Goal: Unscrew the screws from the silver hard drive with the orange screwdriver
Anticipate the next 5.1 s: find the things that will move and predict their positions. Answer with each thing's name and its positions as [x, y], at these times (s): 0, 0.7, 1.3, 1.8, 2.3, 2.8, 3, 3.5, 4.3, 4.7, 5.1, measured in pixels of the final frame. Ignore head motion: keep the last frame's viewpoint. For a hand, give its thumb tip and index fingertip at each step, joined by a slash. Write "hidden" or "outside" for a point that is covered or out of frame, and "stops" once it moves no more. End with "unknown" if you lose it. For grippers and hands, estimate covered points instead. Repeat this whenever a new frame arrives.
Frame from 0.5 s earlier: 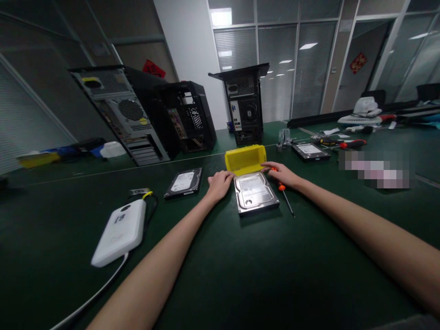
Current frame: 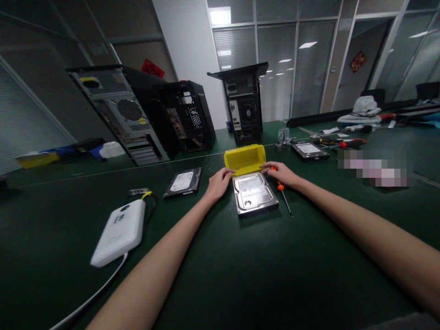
left hand: [230, 173]/[235, 173] [233, 173]/[233, 170] [263, 169]/[264, 167] [261, 171]/[265, 169] [259, 173]/[264, 168] [259, 172]/[263, 167] [259, 172]/[262, 168] [259, 171]/[261, 171] [258, 173]/[255, 175] stops

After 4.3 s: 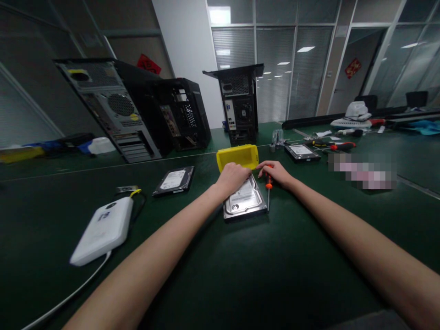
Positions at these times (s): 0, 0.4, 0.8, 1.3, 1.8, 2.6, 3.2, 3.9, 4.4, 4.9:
orange and black screwdriver: [269, 184] [269, 185] [268, 184] [271, 178] [287, 169] [277, 148] [253, 147] stops
right hand: [263, 170]/[256, 169] [263, 170]/[256, 169] [264, 169]/[256, 169] [265, 161]/[262, 157] [281, 152]/[283, 154] [285, 136]/[282, 132] [252, 138]/[248, 130] stops

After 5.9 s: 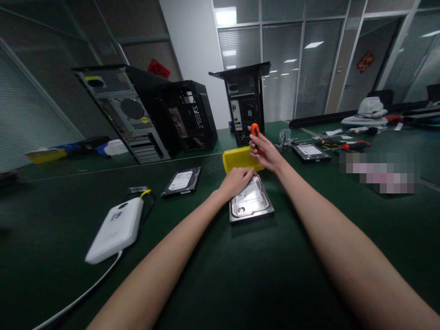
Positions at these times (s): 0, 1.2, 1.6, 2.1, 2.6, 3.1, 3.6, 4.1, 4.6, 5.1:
right hand: [252, 139]/[248, 130] [251, 139]/[248, 133] [251, 130]/[251, 139] [253, 131]/[256, 139] [249, 138]/[250, 139] [248, 139]/[245, 139] [247, 141]/[250, 141] [247, 144]/[245, 142] [245, 144]/[248, 144] [248, 147]/[243, 145]

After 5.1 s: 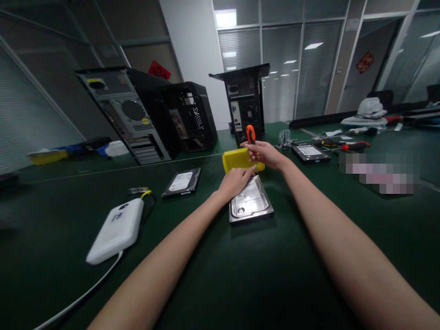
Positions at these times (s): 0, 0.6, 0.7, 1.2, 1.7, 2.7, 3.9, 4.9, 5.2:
right hand: [248, 147]/[243, 146] [247, 147]/[248, 146] [248, 146]/[249, 146] [250, 144]/[251, 144] [250, 143]/[250, 144] [251, 143]/[250, 144] [249, 151]/[246, 148] [255, 139]/[250, 151] [253, 143]/[249, 152]

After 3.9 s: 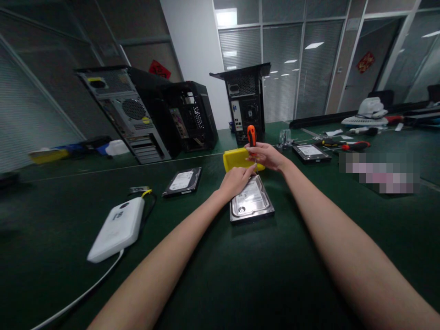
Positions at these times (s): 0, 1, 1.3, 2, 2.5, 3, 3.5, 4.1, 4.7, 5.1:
left hand: [255, 166]/[256, 176] [256, 167]/[257, 176] [256, 167]/[257, 176] [257, 167]/[254, 177] [260, 174]/[258, 178] [260, 177]/[258, 177] [260, 177]/[258, 177] [257, 173]/[256, 177] stops
right hand: [249, 150]/[247, 148] [256, 138]/[251, 151] [254, 142]/[250, 152] [242, 151]/[245, 157] [250, 141]/[253, 153] [260, 133]/[254, 154] [248, 149]/[245, 154] [245, 152]/[249, 155] [249, 150]/[251, 151] [249, 150]/[248, 153]

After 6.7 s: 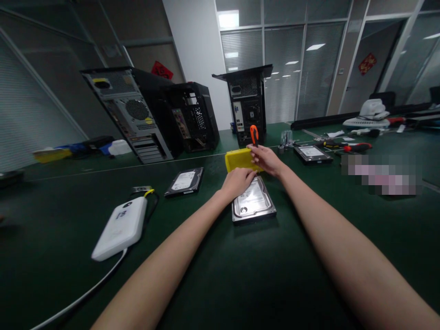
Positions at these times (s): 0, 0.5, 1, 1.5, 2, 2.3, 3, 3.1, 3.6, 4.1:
right hand: [251, 148]/[248, 148] [258, 137]/[254, 153] [250, 150]/[247, 144] [249, 148]/[257, 126] [250, 149]/[256, 122] [255, 130]/[255, 125] [252, 133]/[258, 125] [252, 133]/[254, 124] [255, 124]/[252, 125] [246, 129]/[249, 129]

